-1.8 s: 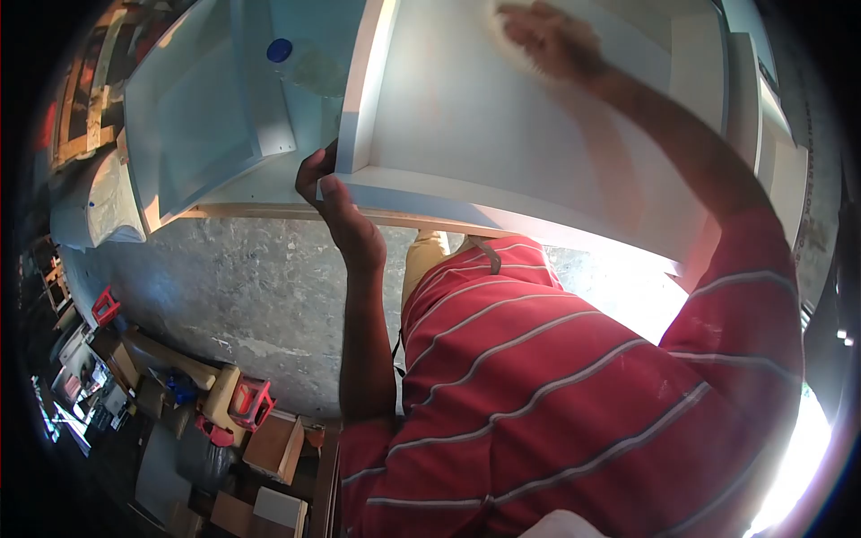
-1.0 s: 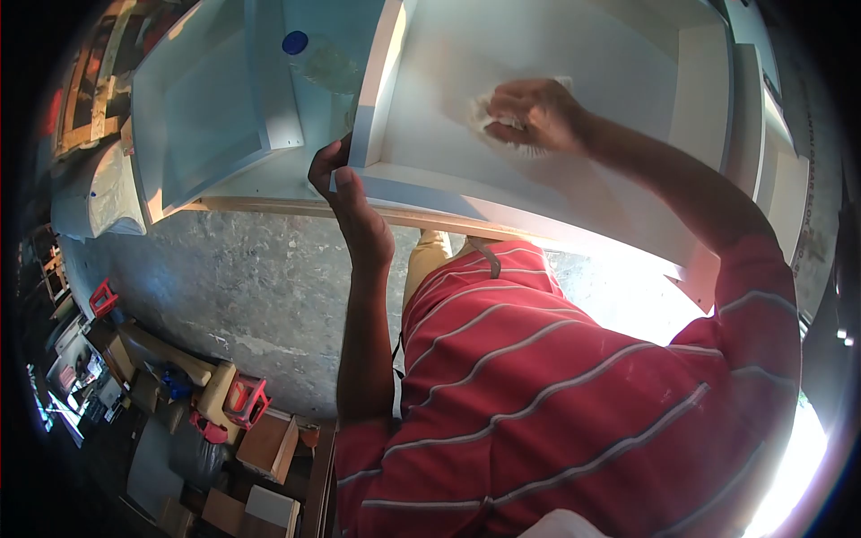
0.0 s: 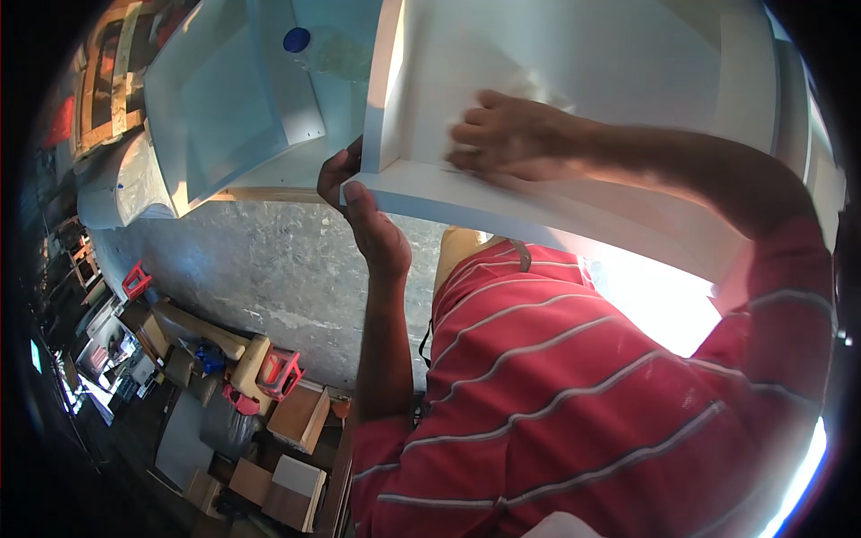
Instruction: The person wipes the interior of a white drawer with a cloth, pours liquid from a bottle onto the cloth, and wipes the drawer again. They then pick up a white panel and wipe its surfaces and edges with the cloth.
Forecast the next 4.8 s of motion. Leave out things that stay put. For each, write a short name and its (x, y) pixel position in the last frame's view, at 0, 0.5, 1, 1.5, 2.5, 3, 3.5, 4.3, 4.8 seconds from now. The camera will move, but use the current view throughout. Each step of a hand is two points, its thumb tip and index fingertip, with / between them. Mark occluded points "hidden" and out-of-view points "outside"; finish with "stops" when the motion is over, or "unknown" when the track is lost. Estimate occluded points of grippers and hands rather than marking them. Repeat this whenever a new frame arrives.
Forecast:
white wiping cloth: (511, 110) (471, 105) (450, 144) (445, 112) (438, 99) (440, 128) (437, 122) (545, 18) hidden
right hand: (482, 157)/(463, 153) (466, 157)/(457, 152) (477, 155)/(441, 143) (463, 117)/(460, 99) (416, 124)/(424, 104) (427, 153)/(434, 121) (423, 127)/(432, 102) outside unknown

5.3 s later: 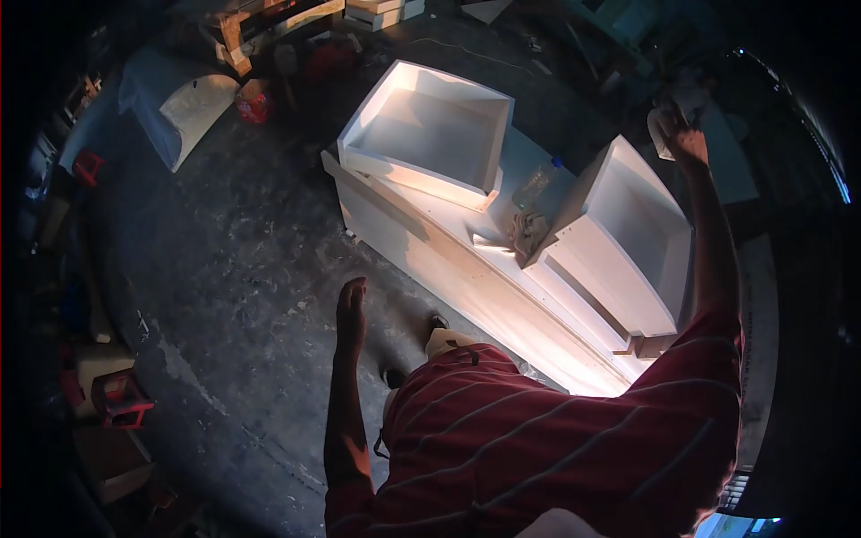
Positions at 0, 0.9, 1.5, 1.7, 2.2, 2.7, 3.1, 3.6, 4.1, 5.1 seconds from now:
white wiping cloth: (665, 130) (526, 137) (473, 158) (457, 152) (436, 185) (433, 183) (433, 183) (438, 171) (399, 127) (410, 128)
left hand: (356, 282)/(363, 274) (337, 135)/(337, 131) (357, 134)/(352, 119) (361, 137)/(352, 123) (358, 134)/(352, 126) (357, 134)/(350, 127) (356, 134)/(350, 126) (359, 126)/(350, 115) (394, 114)/(405, 118) (410, 122)/(408, 123)
right hand: (669, 122)/(673, 120) (522, 126)/(527, 128) (475, 139)/(485, 142) (462, 133)/(469, 137) (433, 190)/(435, 177) (430, 187)/(435, 181) (432, 189)/(439, 174) (435, 170)/(445, 162) (409, 114)/(404, 117) (528, 172)/(553, 185)

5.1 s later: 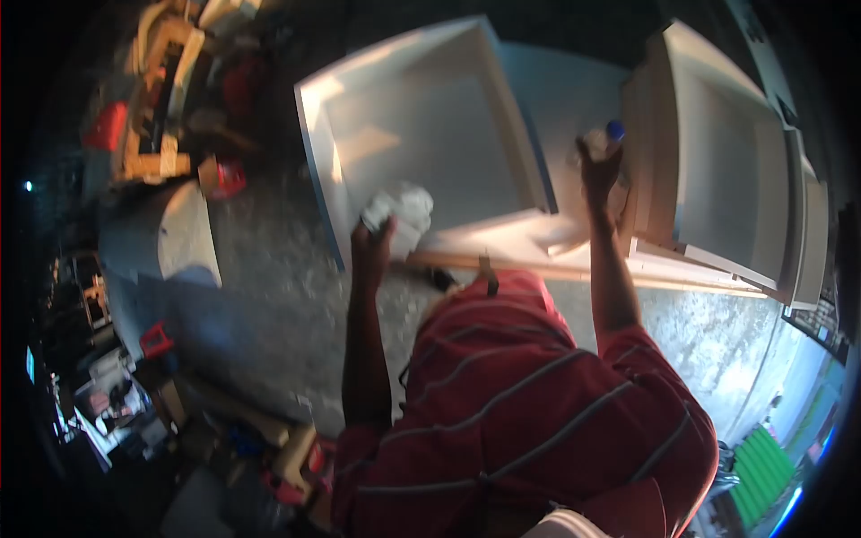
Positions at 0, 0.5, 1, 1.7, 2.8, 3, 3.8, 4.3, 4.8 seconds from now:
white wiping cloth: (400, 215) (336, 273) (352, 391) (356, 393) (332, 364) (321, 372) (342, 399) (350, 392) (348, 392)
clear plastic bottle with blue cap: (596, 145) (600, 149) (452, 303) (402, 369) (385, 338) (377, 344) (389, 365) (365, 373) (379, 380)
left hand: (393, 215)/(390, 204) (357, 281)/(336, 280) (334, 401)/(330, 392) (364, 405)/(354, 390) (326, 383)/(328, 358) (316, 391)/(317, 365) (339, 417)/(338, 396) (348, 409)/(351, 386) (346, 411)/(351, 391)
right hand: (576, 135)/(613, 133) (587, 147)/(617, 121) (436, 317)/(428, 283) (403, 395)/(378, 364) (380, 364)/(358, 332) (371, 372)/(343, 340) (388, 393)/(358, 363) (378, 393)/(352, 376) (385, 405)/(355, 382)

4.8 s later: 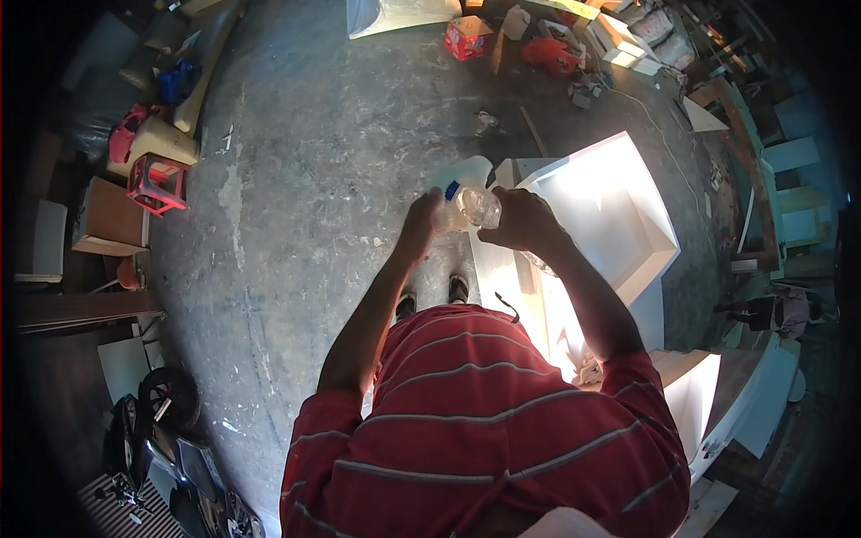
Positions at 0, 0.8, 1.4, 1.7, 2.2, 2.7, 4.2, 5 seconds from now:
white wiping cloth: (457, 186) (475, 188) (477, 211) (467, 198) (455, 209) (482, 205) (613, 233) (604, 225)
clear plastic bottle with blue cap: (498, 221) (518, 248) (530, 248) (515, 248) (503, 251) (512, 258) (644, 348) (647, 344)
left hand: (429, 183)/(447, 188) (442, 174)/(465, 175) (468, 193)/(478, 203) (445, 177)/(463, 183) (445, 196)/(451, 204) (464, 183)/(480, 189) (596, 215)/(601, 214) (582, 166)/(590, 146)
right hand: (487, 231)/(495, 195) (498, 244)/(523, 216) (518, 258)/(539, 236) (499, 246)/(523, 220) (488, 255)/(509, 223) (496, 253)/(526, 227) (647, 334)/(651, 357) (597, 224)/(611, 220)

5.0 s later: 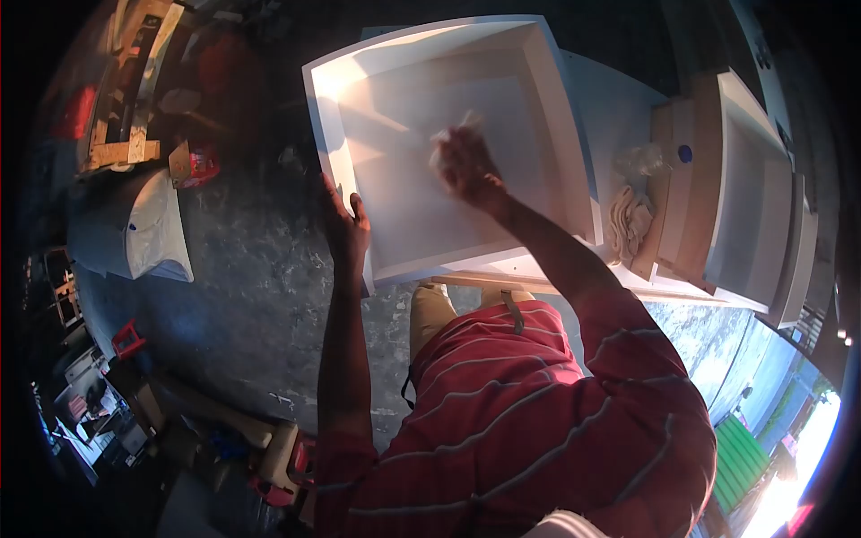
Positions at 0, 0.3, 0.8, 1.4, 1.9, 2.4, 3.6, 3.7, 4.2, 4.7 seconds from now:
white wiping cloth: (455, 145) (437, 143) (393, 150) (433, 166) (428, 75) (353, 110) (433, 116) (401, 126) (403, 102) (495, 76)
white wooden drawer: (451, 148) (450, 150) (449, 159) (446, 158) (446, 159) (447, 154) (455, 166) (452, 162) stops
right hand: (450, 157)/(449, 130) (432, 168)/(424, 148) (398, 173)/(386, 159) (443, 174)/(429, 156) (422, 75)/(435, 54) (360, 114)/(349, 110) (424, 142)/(421, 115) (405, 137)/(407, 110) (419, 102)/(412, 83) (477, 82)/(482, 59)

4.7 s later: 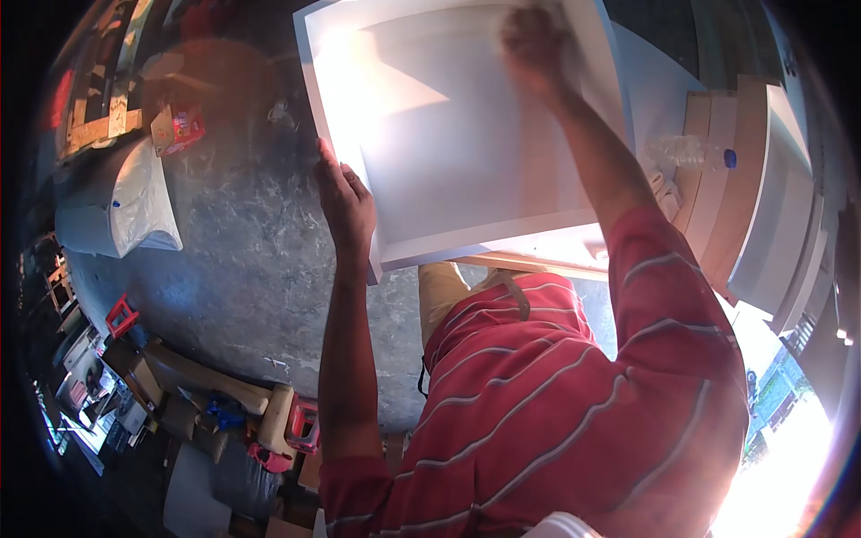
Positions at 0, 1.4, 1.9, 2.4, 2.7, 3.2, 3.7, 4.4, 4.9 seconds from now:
white wiping cloth: (530, 34) (401, 51) (509, 153) (514, 58) (491, 119) (563, 190) (448, 64) (362, 112) (332, 83)
right hand: (508, 38)/(515, 14) (429, 39)/(433, 18) (520, 182)/(506, 153) (503, 77)/(498, 54) (492, 130)/(491, 96) (549, 191)/(558, 169) (442, 83)/(438, 59) (364, 121)/(361, 114) (329, 70)/(324, 62)

